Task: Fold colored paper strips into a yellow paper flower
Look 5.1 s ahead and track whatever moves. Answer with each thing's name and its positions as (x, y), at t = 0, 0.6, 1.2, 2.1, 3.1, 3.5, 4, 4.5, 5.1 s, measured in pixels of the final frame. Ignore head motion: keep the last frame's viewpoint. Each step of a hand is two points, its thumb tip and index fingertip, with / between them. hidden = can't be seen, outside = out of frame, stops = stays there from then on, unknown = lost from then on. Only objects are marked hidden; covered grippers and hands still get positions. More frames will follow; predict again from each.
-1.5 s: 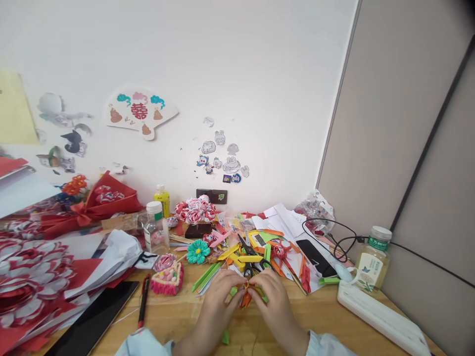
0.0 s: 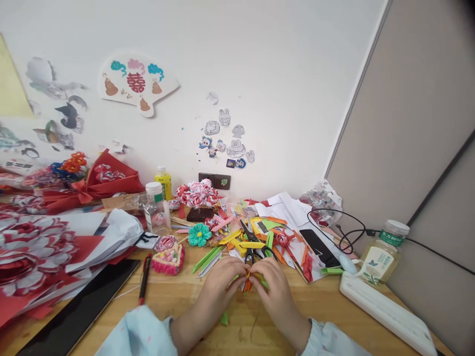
yellow, orange and white folded paper flower: (247, 283) (249, 286) (252, 305) (251, 313) (250, 313) (249, 314) (251, 311) (250, 308) (248, 305)
left hand: (244, 276)/(250, 276) (245, 277)/(246, 282) (255, 288)/(247, 289) (254, 292)/(244, 292) (248, 302)/(245, 295) (247, 301)/(248, 291) (250, 286)/(252, 285) (253, 286)/(245, 288) (251, 283)/(243, 285)
right hand: (251, 275)/(248, 277) (252, 275)/(250, 281) (251, 287)/(254, 283) (251, 293)/(254, 293) (249, 300)/(247, 290) (253, 301)/(248, 292) (248, 296)/(246, 291) (250, 291)/(246, 290) (251, 290)/(240, 286)

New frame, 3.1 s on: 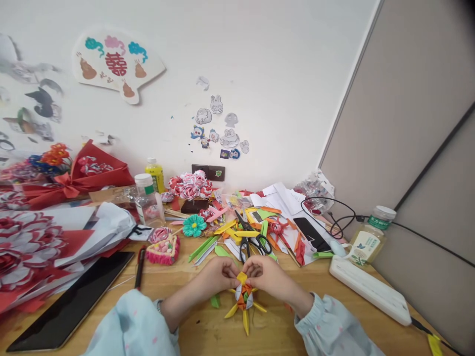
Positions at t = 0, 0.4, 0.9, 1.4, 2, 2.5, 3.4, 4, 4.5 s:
yellow, orange and white folded paper flower: (244, 296) (244, 297) (245, 294) (244, 291) (242, 289) (242, 287) (241, 280) (237, 260) (246, 270)
left hand: (242, 286)/(239, 280) (241, 285)/(243, 276) (244, 271)/(246, 271) (247, 271)/(240, 274) (245, 269)/(238, 271) (244, 267)/(236, 271) (243, 258)/(234, 264) (232, 246)/(230, 247) (241, 263)/(240, 262)
right hand: (244, 284)/(242, 276) (248, 285)/(243, 277) (242, 280)/(241, 276) (244, 276)/(241, 276) (245, 275)/(235, 271) (248, 275)/(237, 278) (255, 271)/(233, 272) (261, 250)/(249, 242) (249, 257)/(250, 254)

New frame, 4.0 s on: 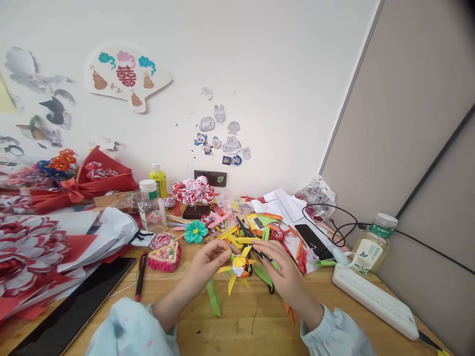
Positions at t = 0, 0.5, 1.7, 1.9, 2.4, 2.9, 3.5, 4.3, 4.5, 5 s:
yellow, orange and white folded paper flower: (239, 267) (249, 278) (243, 290) (243, 293) (243, 298) (243, 295) (244, 301) stops
left hand: (234, 253)/(232, 254) (243, 271)/(242, 270) (247, 278)/(242, 277) (247, 281)/(240, 281) (245, 284)/(240, 281) (243, 286)/(240, 284) (242, 289)/(239, 288) (243, 293)/(238, 288) (243, 294)/(238, 289) (247, 281)/(240, 282)
right hand: (263, 258)/(251, 249) (251, 265)/(252, 262) (243, 276)/(249, 277) (241, 280)/(247, 276) (240, 283)/(245, 278) (242, 281)/(244, 277) (246, 290)/(245, 283) (246, 286)/(243, 284) (246, 287)/(243, 285) (246, 286)/(242, 288)

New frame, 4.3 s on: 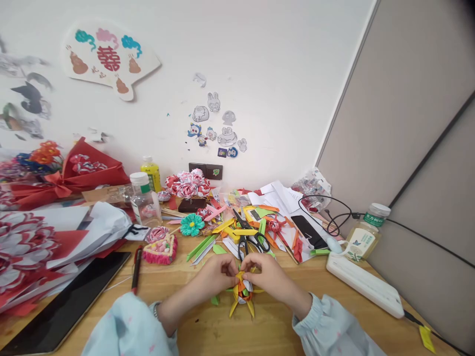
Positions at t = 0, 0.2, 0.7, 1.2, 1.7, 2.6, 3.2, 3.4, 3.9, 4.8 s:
yellow, orange and white folded paper flower: (243, 291) (244, 291) (243, 291) (237, 287) (235, 286) (234, 283) (232, 279) stops
left hand: (240, 282)/(235, 278) (240, 283)/(235, 279) (244, 271)/(237, 272) (246, 264)/(238, 268) (243, 263)/(243, 268) (240, 261)/(237, 260) (238, 255)/(234, 257) (238, 256)/(234, 258) (240, 259)/(236, 259) (238, 263)/(235, 261)
right hand: (243, 276)/(240, 274) (243, 276)/(239, 275) (243, 275)/(239, 278) (239, 274)/(234, 273) (237, 270)/(237, 272) (238, 271)/(232, 271) (237, 270)/(230, 271) (237, 271)/(230, 269) (238, 272)/(230, 273) (238, 276)/(233, 273)

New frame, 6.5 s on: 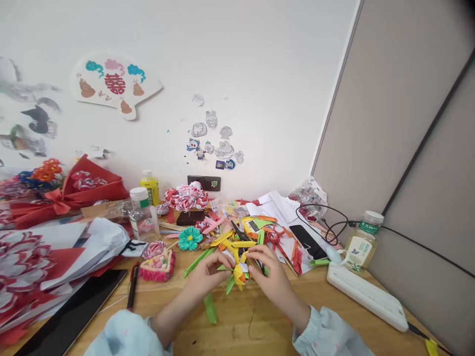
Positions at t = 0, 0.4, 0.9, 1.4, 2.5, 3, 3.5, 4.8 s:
yellow, orange and white folded paper flower: (240, 272) (238, 281) (238, 295) (239, 291) (243, 278) (238, 276) (242, 284) (242, 284)
left hand: (234, 273)/(229, 271) (237, 272)/(235, 268) (238, 281)/(236, 276) (237, 274)/(240, 268) (237, 278)/(242, 268) (227, 272)/(231, 278) (228, 273)/(234, 271) (237, 276)/(240, 281)
right hand: (249, 267)/(243, 259) (242, 271)/(239, 268) (243, 274)/(239, 276) (239, 274)/(237, 273) (242, 272)/(241, 262) (245, 279)/(238, 266) (246, 270)/(242, 265) (242, 273)/(243, 273)

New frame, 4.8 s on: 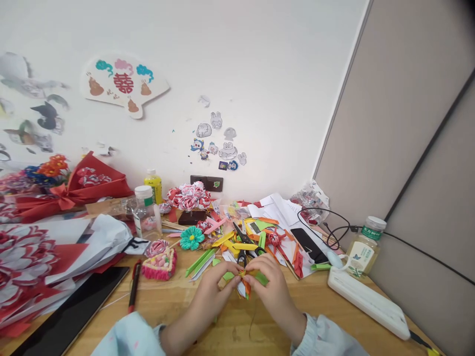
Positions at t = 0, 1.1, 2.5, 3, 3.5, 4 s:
yellow, orange and white folded paper flower: (243, 284) (240, 305) (242, 307) (243, 307) (244, 309) (245, 312)
left hand: (239, 276)/(241, 281) (242, 280)/(235, 287) (241, 280)/(236, 286) (235, 284)/(236, 293) (242, 292)/(238, 293) (240, 296)/(237, 296)
right hand: (244, 274)/(245, 273) (238, 285)/(243, 281) (240, 285)/(243, 280) (244, 284)/(245, 285) (243, 290)/(244, 286) (245, 295)/(245, 289)

